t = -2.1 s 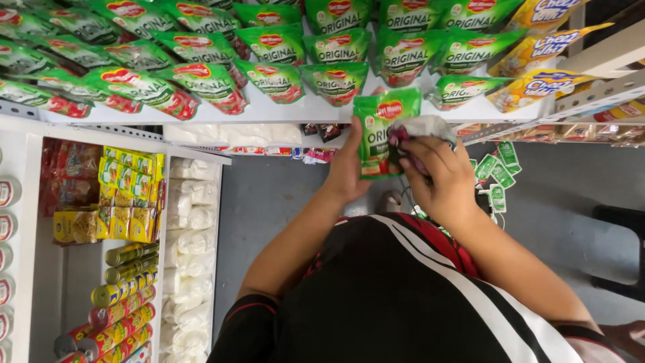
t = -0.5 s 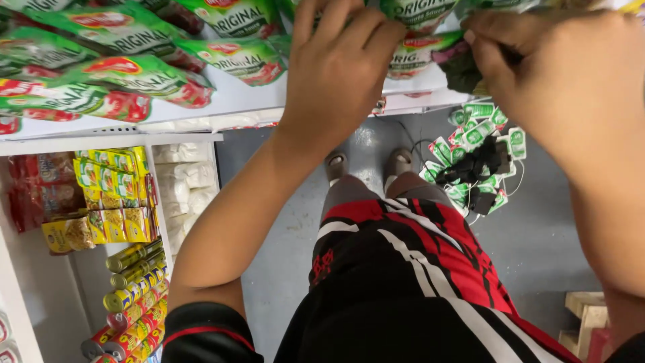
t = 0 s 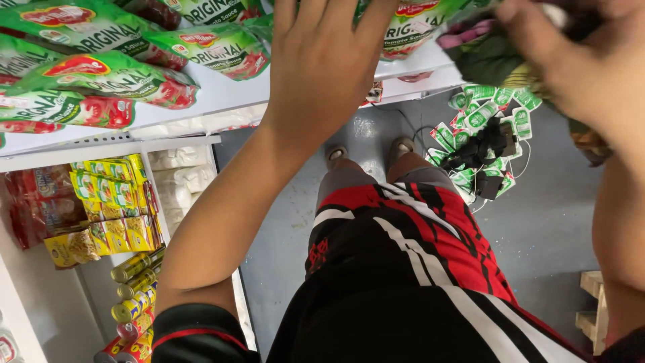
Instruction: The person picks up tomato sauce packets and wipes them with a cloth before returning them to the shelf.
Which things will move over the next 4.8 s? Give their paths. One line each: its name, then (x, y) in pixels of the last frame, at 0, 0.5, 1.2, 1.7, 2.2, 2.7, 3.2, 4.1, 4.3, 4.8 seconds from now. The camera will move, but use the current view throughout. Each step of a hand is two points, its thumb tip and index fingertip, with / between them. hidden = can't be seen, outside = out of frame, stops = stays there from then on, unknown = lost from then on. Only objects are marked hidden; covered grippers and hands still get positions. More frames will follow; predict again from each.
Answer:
green tomato sauce pouch: (411, 26) (419, 76) (404, 4) stops
green tomato sauce pouch: hidden hidden (463, 79) (452, 84) (467, 58) (476, 121) (461, 115) (470, 169) (490, 124) (460, 120)
patterned wiping cloth: (499, 52) (455, 50) (621, 32) (565, 22) (481, 135) (554, 78) (514, 116) (556, 119) (460, 189) (557, 138)
left hand: (375, 19)/outside (427, 40)/outside (442, 76)/(470, 42) (411, 46)/(459, 35) (403, 56)/(459, 56) (424, 64)/(496, 73) (422, 86)/(464, 75) (415, 96)/(537, 105) (407, 100)/(487, 106) (414, 114)/(451, 76)
right hand: (513, 5)/outside (474, 32)/(471, 16) outside (499, 79)/(553, 27) (451, 150)/(478, 171) (519, 96)/(534, 127) (468, 132)/(500, 176) (514, 143)/(536, 190) (436, 200)/(477, 239) (484, 170)/(509, 203)

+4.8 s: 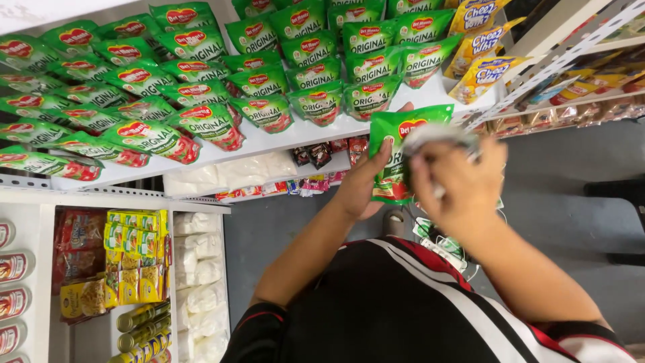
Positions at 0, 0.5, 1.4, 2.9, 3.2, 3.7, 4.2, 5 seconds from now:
green tomato sauce pouch: (405, 153) (394, 139) (384, 112) (379, 125) (410, 158) (387, 137) (391, 146) (373, 117)
patterned wiping cloth: (436, 146) (426, 156) (443, 135) (428, 142) (443, 106) (402, 136) (432, 97) (414, 118)
left hand: (379, 149)/(400, 133) (362, 133)/(397, 122) (374, 116)/(401, 86) (378, 141)/(396, 131) (384, 150)/(417, 146) (356, 135)/(401, 138) (352, 122)/(401, 114) (324, 105)/(376, 88)
right hand: (409, 163)/(426, 182) (407, 168)/(423, 189) (416, 149)/(430, 173) (404, 154)/(420, 172) (427, 117)/(434, 134) (382, 162)/(388, 147) (403, 132)/(406, 119) (387, 147)/(388, 138)

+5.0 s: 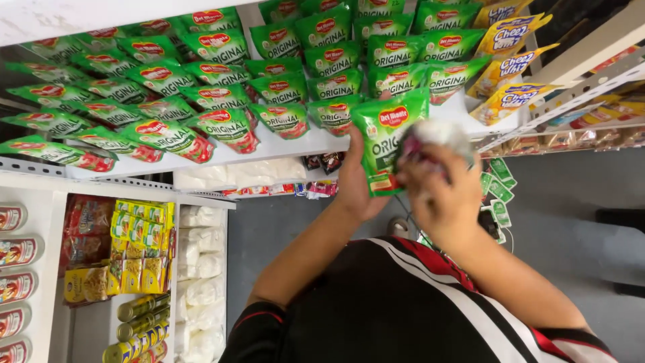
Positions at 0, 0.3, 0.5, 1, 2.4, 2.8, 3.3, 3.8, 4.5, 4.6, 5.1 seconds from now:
green tomato sauce pouch: (391, 141) (391, 141) (385, 138) (399, 156) (412, 162) (426, 173) (401, 167) (387, 150) (394, 158) (384, 143) (375, 134)
patterned wiping cloth: (433, 146) (428, 153) (424, 160) (451, 121) (458, 163) (464, 200) (438, 136) (398, 166) (407, 142) (389, 168) (397, 165)
left hand: (342, 126)/(396, 112) (349, 122)/(399, 111) (353, 114)/(398, 105) (370, 137)/(408, 135) (385, 147)/(421, 140) (413, 152)/(408, 131) (392, 149)/(411, 131) (348, 140)/(390, 129) (360, 136)/(399, 126) (351, 126)/(389, 99) (341, 117)/(368, 88)
right hand: (403, 172)/(405, 164) (401, 175)/(396, 171) (414, 181)/(404, 176) (429, 151)/(417, 150) (483, 139)/(472, 125) (443, 169)/(456, 137) (408, 160)/(421, 140) (382, 186)/(382, 171) (384, 168)/(386, 150) (376, 187)/(373, 171) (390, 198)/(369, 178)

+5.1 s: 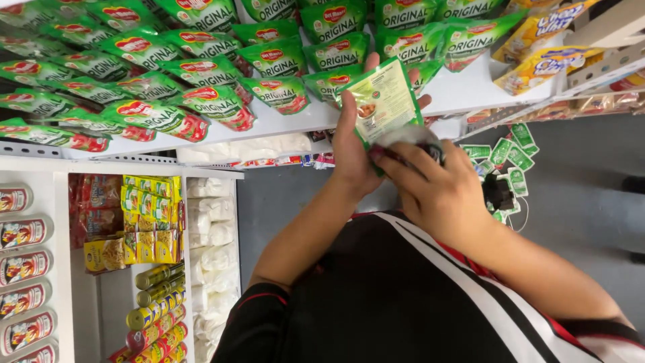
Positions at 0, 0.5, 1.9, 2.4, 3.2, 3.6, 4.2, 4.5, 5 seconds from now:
green tomato sauce pouch: (383, 109) (403, 128) (372, 118) (379, 124) (375, 130) (381, 137) (384, 138) (394, 141) (388, 138)
patterned wiping cloth: (408, 144) (452, 108) (419, 193) (423, 194) (423, 197) (439, 207) (427, 213) (430, 191) (460, 176)
left hand: (344, 91)/(374, 55) (368, 110)/(404, 94) (340, 116)/(335, 67) (354, 122)/(348, 70) (349, 125)/(348, 78) (355, 136)/(344, 81) (358, 134)/(353, 77) (367, 131)/(369, 84) (360, 129)/(388, 93)
right hand: (400, 181)/(376, 160) (435, 138)/(424, 114) (403, 193)/(403, 170) (407, 200)/(400, 178) (408, 194)/(421, 168) (415, 193)/(446, 183) (417, 193)/(440, 199) (430, 190)/(447, 192) (437, 176)/(456, 171)

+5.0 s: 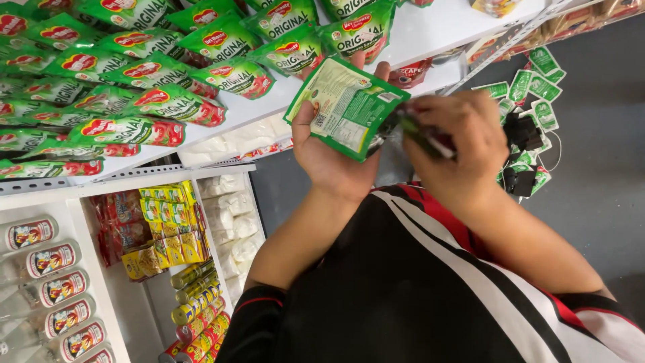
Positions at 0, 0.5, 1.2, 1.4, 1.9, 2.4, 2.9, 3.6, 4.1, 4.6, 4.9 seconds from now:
green tomato sauce pouch: (347, 107) (335, 115) (327, 112) (339, 109) (351, 105) (330, 108) (346, 105) (361, 110) (345, 105) (350, 111) (399, 98)
patterned wiping cloth: (423, 134) (420, 138) (408, 175) (406, 183) (417, 149) (400, 179) (401, 170) (439, 151) (437, 143) (473, 178) (400, 135)
left hand: (314, 103)/(337, 56) (302, 120)/(279, 65) (295, 120)/(271, 60) (302, 110)/(291, 49) (315, 103)/(337, 48) (299, 113)/(278, 53) (314, 103)/(339, 47) (327, 103)/(373, 56) (314, 115)/(324, 49) (327, 118)/(320, 49) (367, 110)/(412, 85)
right hand: (402, 137)/(415, 129) (402, 133)/(425, 126) (381, 177)/(405, 156) (386, 190)/(399, 171) (391, 160)/(398, 157) (378, 179)/(397, 161) (382, 175)/(402, 155) (417, 157)/(429, 148) (410, 143)/(429, 152) (471, 194)/(488, 157) (406, 140)/(407, 135)

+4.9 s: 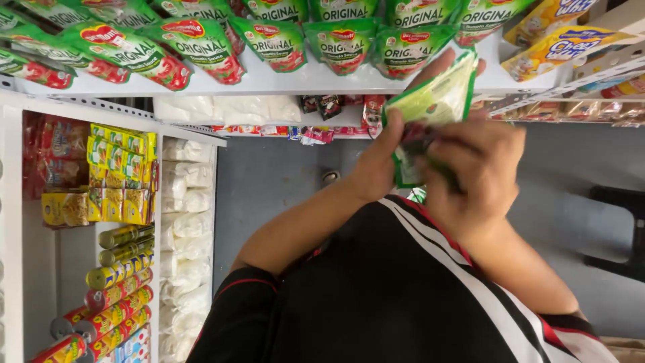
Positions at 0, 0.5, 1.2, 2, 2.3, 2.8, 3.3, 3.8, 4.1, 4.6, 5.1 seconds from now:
green tomato sauce pouch: (428, 116) (429, 140) (437, 132) (452, 128) (456, 145) (476, 159) (488, 163) (480, 159) (487, 159) (465, 163) (480, 150)
patterned wiping cloth: (428, 149) (467, 117) (455, 133) (444, 169) (478, 141) (479, 169) (505, 131) (484, 175) (469, 187) (511, 134) (456, 193)
left hand: (396, 116)/(443, 109) (406, 101)/(441, 89) (415, 90)/(460, 54) (406, 95)/(437, 57) (412, 113)/(454, 107) (451, 101)/(494, 108) (468, 117)/(496, 126) (447, 116)/(490, 112) (463, 104)/(510, 122) (439, 108)/(481, 125) (461, 104)/(498, 90)
right hand: (430, 156)/(439, 151) (444, 113)/(462, 111) (439, 127)/(454, 128) (447, 165)/(451, 161) (471, 142)/(479, 136) (473, 166)/(484, 158) (484, 146)/(501, 135) (470, 178)/(480, 169) (464, 184)/(473, 178) (481, 147)/(490, 142) (459, 177)/(461, 175)

